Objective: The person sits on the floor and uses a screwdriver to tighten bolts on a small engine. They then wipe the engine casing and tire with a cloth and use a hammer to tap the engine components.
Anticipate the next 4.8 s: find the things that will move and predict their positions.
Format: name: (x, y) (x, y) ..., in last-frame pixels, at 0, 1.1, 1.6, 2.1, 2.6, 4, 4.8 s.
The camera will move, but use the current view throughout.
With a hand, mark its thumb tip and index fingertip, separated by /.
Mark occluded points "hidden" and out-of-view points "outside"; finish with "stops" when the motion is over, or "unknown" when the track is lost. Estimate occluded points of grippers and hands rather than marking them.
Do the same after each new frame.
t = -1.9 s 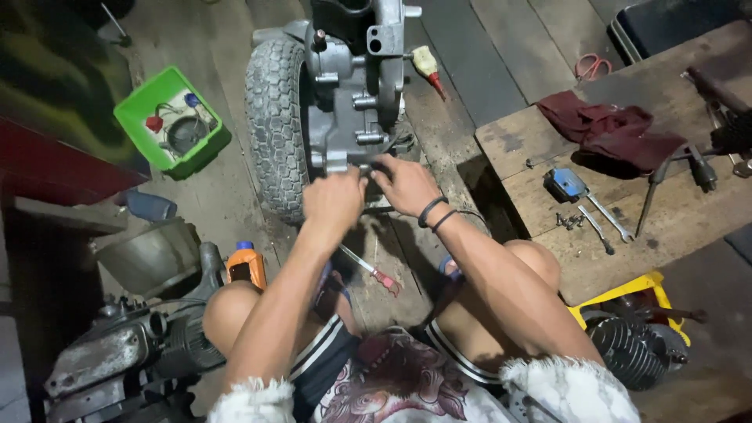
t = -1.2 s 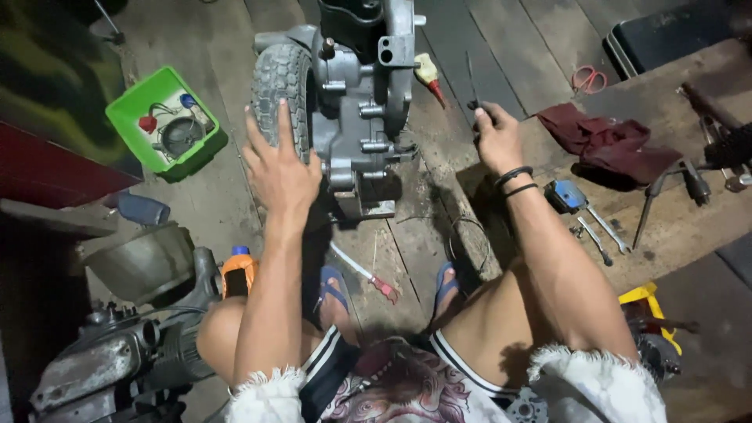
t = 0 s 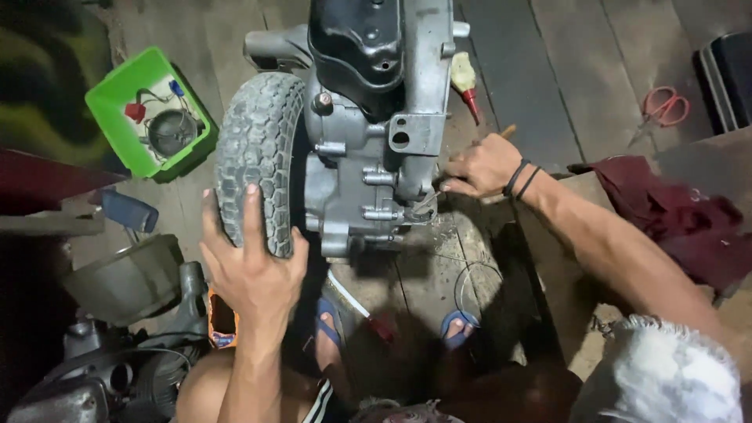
screwdriver with amber handle: (479, 155) (482, 183) (485, 204) (488, 194) (484, 187) (491, 211) (491, 213)
gray treaded tire: (259, 159) (267, 180) (266, 188) (275, 173) (266, 179) (268, 167) (266, 163)
left hand: (292, 231)/(253, 185) (301, 244)/(262, 209) (303, 258)/(266, 245) (338, 309)/(303, 288) (299, 229)/(230, 190) (303, 235)/(238, 208) (298, 215)/(236, 174)
right hand: (443, 186)/(465, 173) (452, 194)/(472, 191) (451, 202)/(480, 215) (451, 197)/(484, 204) (448, 194)/(479, 196) (451, 202)/(475, 217) (452, 201)/(479, 224)

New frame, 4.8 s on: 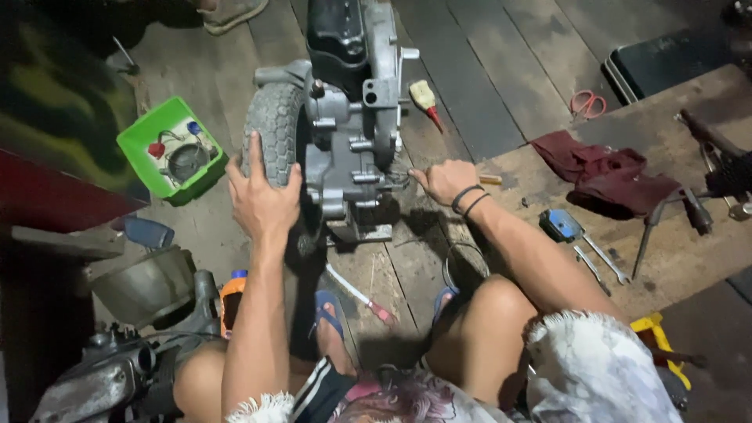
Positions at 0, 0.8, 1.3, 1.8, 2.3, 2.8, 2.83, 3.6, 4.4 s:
screwdriver with amber handle: (447, 177) (455, 167) (455, 182) (466, 194) (471, 203) stops
gray treaded tire: (274, 141) (276, 145) (280, 152) (280, 155) (282, 161) (285, 158) (284, 153) (284, 177) (284, 177)
small silver engine with black cover: (353, 108) (353, 108) (350, 118) (347, 126) (345, 137) (348, 136) (347, 130) (356, 110) (348, 115)
left hand: (299, 169)/(256, 134) (302, 187)/(259, 156) (304, 192)/(260, 165) (306, 196)/(260, 169) (308, 201)/(263, 175) (309, 200)/(270, 175) (309, 198)/(275, 175) (372, 167)/(357, 128) (374, 201)/(374, 199)
right hand: (415, 170)/(440, 190) (438, 168)/(442, 176) (449, 178)/(451, 188) (458, 194)/(463, 191) (474, 214)/(479, 213) (471, 218)/(480, 214) (472, 218)/(482, 214) (470, 214)/(483, 212) (471, 212)/(474, 208)

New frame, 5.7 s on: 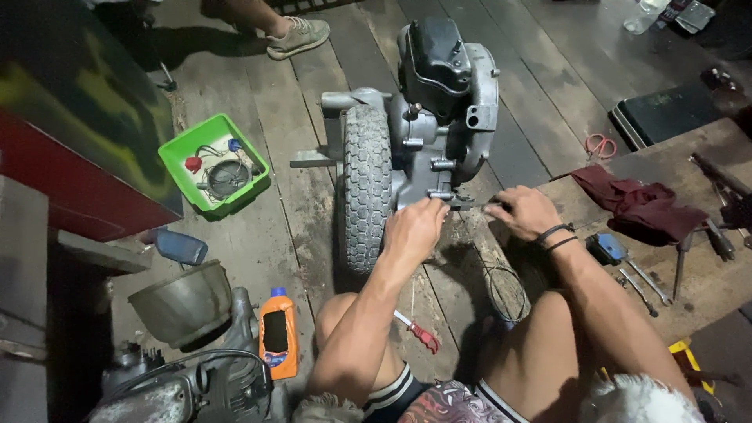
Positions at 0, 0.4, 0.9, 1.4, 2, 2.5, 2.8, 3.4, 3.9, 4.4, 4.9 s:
screwdriver with amber handle: (501, 203) (520, 193) (535, 201) (535, 197) (538, 207) (530, 213) (528, 214) (537, 215) (536, 217) (538, 220) (538, 223)
left hand: (445, 208)/(437, 214) (454, 198)/(439, 168) (444, 184)/(443, 158) (439, 170)/(424, 171) (425, 180)/(413, 159) (460, 224)/(449, 222) (446, 203)/(424, 171) (452, 212)/(439, 173) (447, 209)/(434, 168) (446, 215)/(436, 172) (448, 212)/(448, 201)
right hand: (489, 208)/(501, 204) (517, 200)/(525, 200) (538, 202)/(541, 203) (540, 202)/(542, 203) (538, 214)/(543, 213) (532, 221)/(530, 217) (531, 220)/(531, 217) (538, 223)/(536, 218) stops

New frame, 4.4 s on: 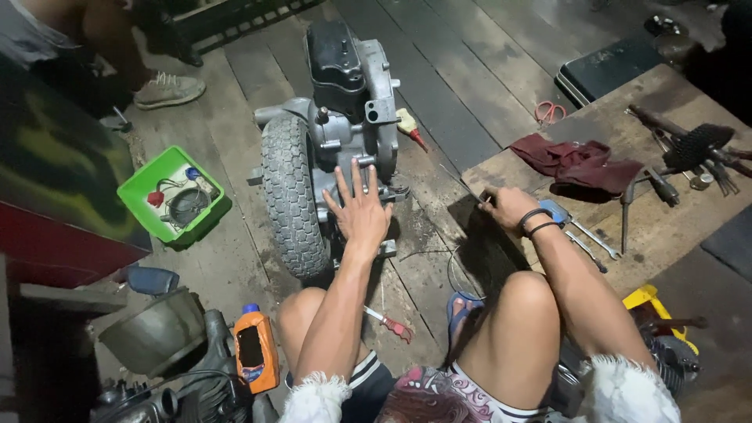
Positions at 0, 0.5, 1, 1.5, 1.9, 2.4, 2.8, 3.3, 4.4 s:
screwdriver with amber handle: (485, 200) (487, 203) (490, 229) hidden hidden hidden hidden hidden hidden
maroon cloth: (576, 163) (576, 163) (576, 163) (576, 163) (576, 163) (644, 80) (544, 111) (439, 203) (376, 227)
left hand: (389, 208)/(371, 169) (392, 205)/(389, 195) (416, 233)/(409, 230) (428, 237)/(422, 234) (431, 231)/(426, 222) (422, 234)/(416, 228) (430, 232)/(413, 193) (392, 221)/(395, 229) (362, 216)/(350, 189)
right hand: (486, 205)/(486, 202) (487, 206)/(488, 202) (485, 243)/(489, 237) (490, 278)/(488, 278) (564, 183)/(586, 172) (676, 95)/(702, 73) (616, 86)/(610, 42) (491, 176)/(499, 159) (384, 218)/(391, 203)

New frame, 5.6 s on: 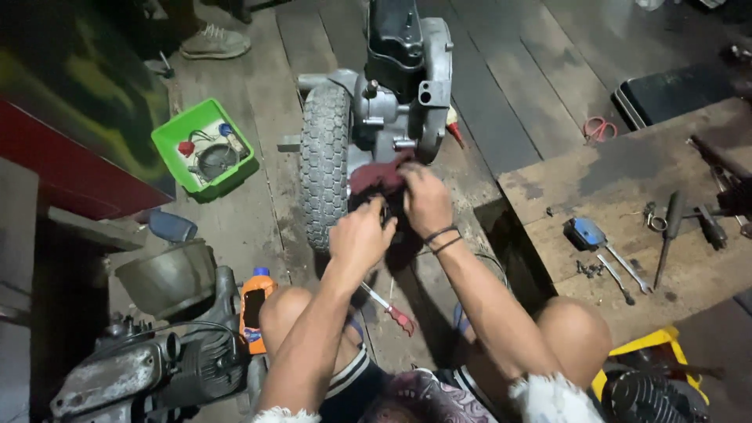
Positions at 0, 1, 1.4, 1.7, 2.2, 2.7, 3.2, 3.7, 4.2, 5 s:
maroon cloth: (381, 182) (396, 166) (366, 153) (366, 160) (374, 156) (366, 159) (359, 156) (387, 228) (371, 184) (373, 197)
left hand: (390, 225)/(377, 206) (332, 187)/(305, 165) (347, 198)/(307, 165) (338, 194)/(304, 158) (340, 189)/(306, 154) (338, 185)/(308, 149) (336, 184)/(304, 149) (338, 185)/(306, 148) (338, 179)/(308, 142) (342, 184)/(314, 147)
right hand: (408, 187)/(398, 171) (403, 174)/(403, 157) (355, 182)/(356, 165) (356, 172)/(358, 164) (385, 174)/(371, 151) (357, 175)/(355, 170) (351, 171)/(347, 148) (356, 209)/(359, 199) (345, 210)/(357, 202) (360, 184)/(365, 171)

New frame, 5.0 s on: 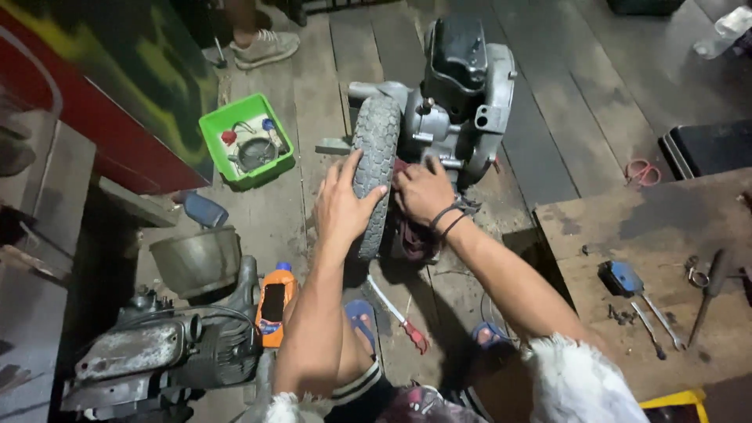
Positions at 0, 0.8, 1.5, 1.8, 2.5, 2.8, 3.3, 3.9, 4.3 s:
maroon cloth: (408, 206) (410, 202) (410, 223) (411, 231) (427, 195) (414, 181) (423, 202) (558, 206) (543, 194)
gray treaded tire: (375, 165) (376, 162) (376, 162) (376, 166) (374, 161) (375, 166) (377, 163) (374, 161) (369, 181)
left hand: (384, 190)/(361, 151) (385, 188)/(362, 148) (383, 188)/(361, 150) (383, 189)/(360, 150) (382, 184)/(359, 147) (384, 191)/(362, 153) (385, 188)/(362, 150) (387, 184)/(383, 163) (549, 268)/(521, 194)
right hand: (396, 192)/(403, 180) (391, 215)/(396, 207) (392, 217)/(395, 201) (394, 212)/(395, 200) (415, 213)/(419, 197) (407, 196)/(409, 180) (418, 210)/(407, 200) (568, 218)/(570, 206) (551, 177)/(565, 176)

